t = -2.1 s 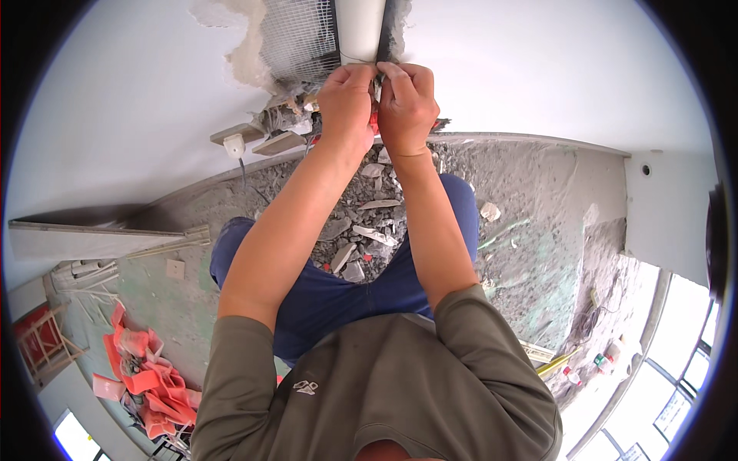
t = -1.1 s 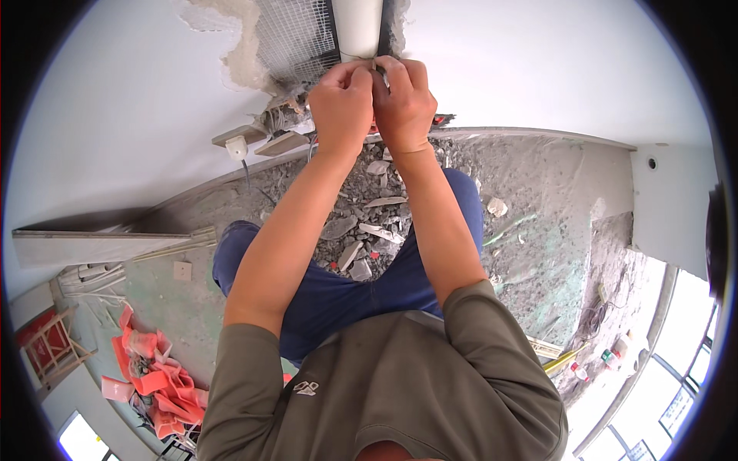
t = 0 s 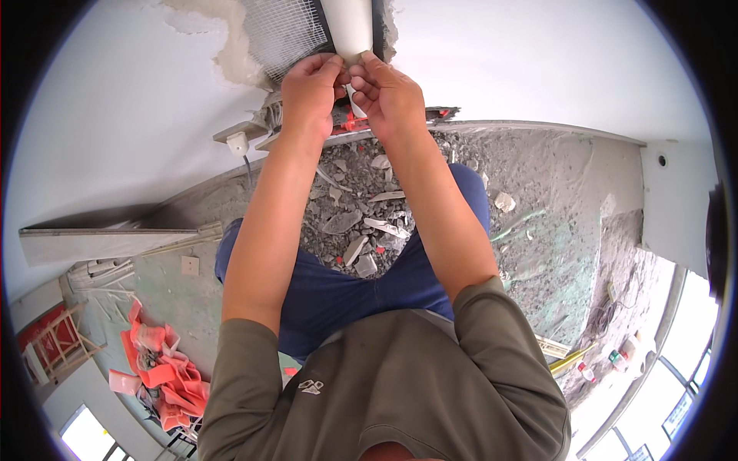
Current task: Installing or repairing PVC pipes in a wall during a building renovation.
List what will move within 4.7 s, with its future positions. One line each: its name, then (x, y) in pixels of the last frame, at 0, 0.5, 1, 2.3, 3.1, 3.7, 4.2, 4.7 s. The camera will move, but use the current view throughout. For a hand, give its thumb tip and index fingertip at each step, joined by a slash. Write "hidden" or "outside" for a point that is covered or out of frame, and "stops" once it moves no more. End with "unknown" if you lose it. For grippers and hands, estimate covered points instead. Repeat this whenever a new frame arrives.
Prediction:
thin metal tie wire: (352, 65) (355, 63) (351, 66) hidden hidden (366, 63) (368, 61) (373, 59)
left hand: (337, 57)/(339, 57) (343, 58)/(342, 56) (336, 62)/(331, 59) (358, 44)/(372, 57) (356, 46)/(357, 59) (352, 59)/(356, 70) (361, 58)/(368, 70) (361, 56)/(364, 65)
right hand: (374, 55)/(362, 62) (368, 60)/(362, 65) (369, 59)/(362, 64) (398, 44)/(388, 53) (395, 46)/(391, 54) (385, 54)/(380, 62) (387, 61)/(378, 66) (391, 61)/(385, 60)

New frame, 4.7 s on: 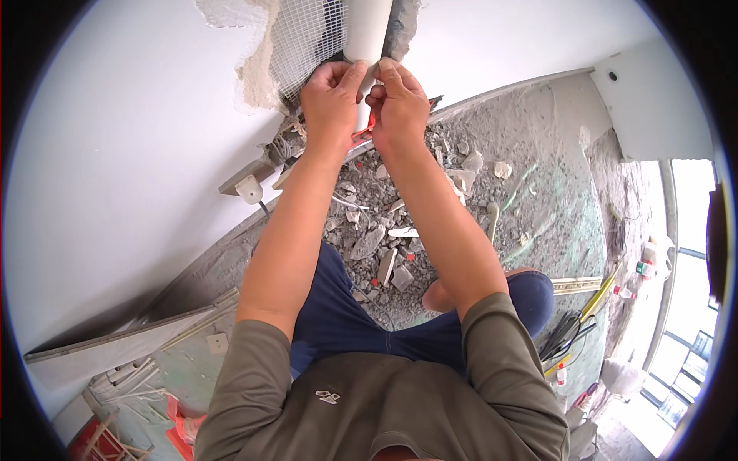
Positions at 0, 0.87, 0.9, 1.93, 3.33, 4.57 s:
left hand: (361, 63)/(363, 73) (324, 69)/(319, 76) (323, 66)/(318, 72) (339, 77)/(333, 90) (373, 51)/(380, 71) unknown
right hand: (389, 63)/(381, 64) (341, 90)/(350, 71) (344, 88)/(352, 69) (363, 146)/(356, 157) unknown

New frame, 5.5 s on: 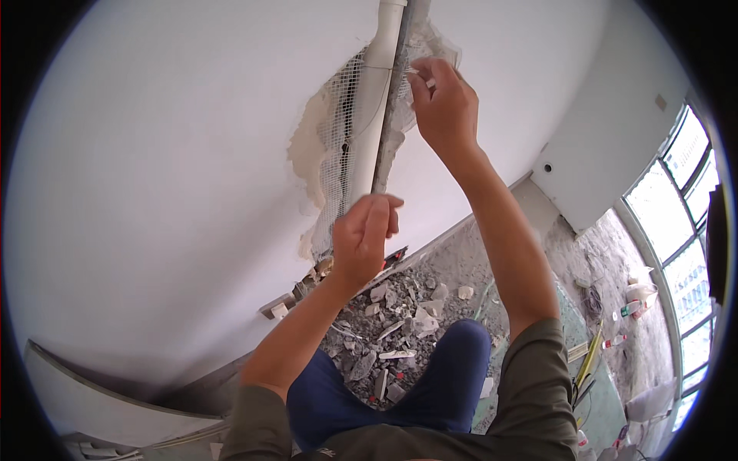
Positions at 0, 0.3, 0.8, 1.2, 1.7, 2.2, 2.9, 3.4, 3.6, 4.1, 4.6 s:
long thin metal tie wire: (390, 69) (383, 68) (372, 66) (372, 66) (385, 56) (392, 63) (373, 68) stops
left hand: (379, 196)/(397, 201) (391, 277)/(399, 282) (388, 298)/(390, 299) (395, 309)/(394, 306) (394, 315)/(394, 313) (399, 320)/(398, 316) (397, 330)/(395, 323) (396, 332)/(394, 323) (395, 333)/(394, 324) stops
right hand: (401, 73)/(399, 74) (389, 76)/(395, 70) (404, 83)/(427, 48) (388, 89)/(393, 92) (443, 39)/(438, 47) (428, 97)/(428, 104) (363, 95)/(355, 93) (391, 72)/(385, 75) (381, 76)/(387, 78) (367, 69)/(388, 77) (357, 82)/(386, 70)

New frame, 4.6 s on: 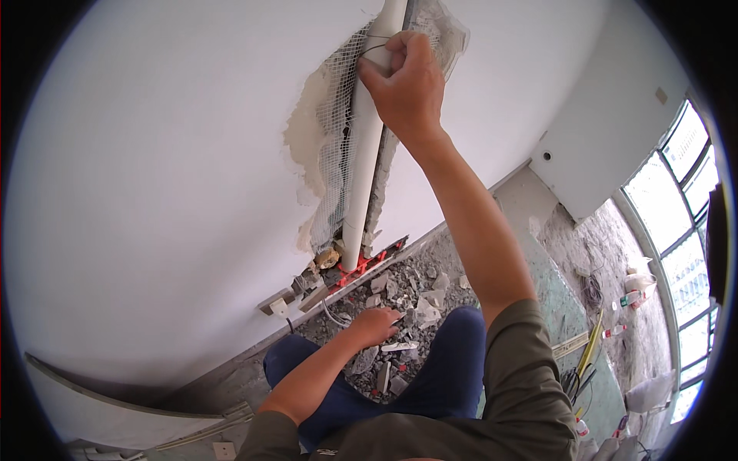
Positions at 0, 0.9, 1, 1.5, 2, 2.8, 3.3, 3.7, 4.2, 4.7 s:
left hand: (395, 331)/(396, 317) (394, 331)/(393, 320) (393, 332)/(392, 321) (372, 280)/(375, 284) (339, 222)/(349, 227) (334, 224)/(339, 232) (337, 224)/(340, 231) (341, 225)/(341, 230) (342, 226)/(347, 232) (356, 301)/(362, 308)
right hand: (360, 64)/(391, 51) (380, 45)/(398, 54) (380, 45)/(399, 57) (397, 180)/(395, 182) (374, 217)/(366, 229) (359, 215)/(356, 223) (358, 220)/(359, 226) (356, 222)/(359, 227) (361, 223)/(361, 228) (423, 250)/(416, 255)

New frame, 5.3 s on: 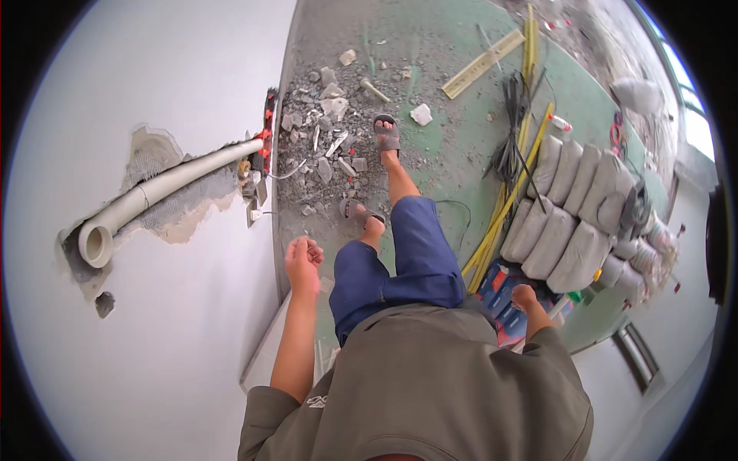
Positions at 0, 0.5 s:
left hand: (303, 240)/(306, 240) (327, 217)/(326, 215)
right hand: (509, 297)/(510, 300) (517, 216)/(508, 211)

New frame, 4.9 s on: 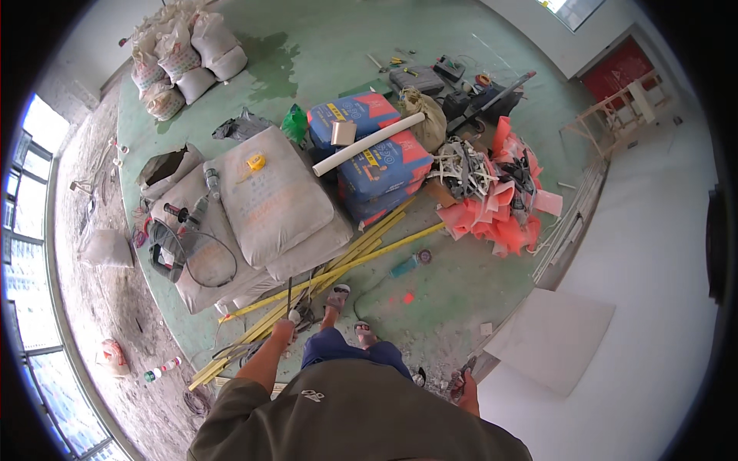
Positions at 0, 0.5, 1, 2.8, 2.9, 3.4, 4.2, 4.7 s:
metal pliers: (464, 375) (441, 398) (417, 421) (481, 446) (481, 446) (485, 448) (484, 460) outside
left hand: (296, 323)/(297, 325) (348, 144)/(349, 146) (425, 311)/(422, 312) (472, 445)/(460, 449) (472, 445)/(460, 449) (483, 448)/(468, 453) outside outside
right hand: (467, 370)/(461, 374) (419, 408)/(412, 408) (431, 411)/(427, 411) (456, 460)/(445, 455) (456, 460)/(445, 456) outside/(446, 451) outside outside

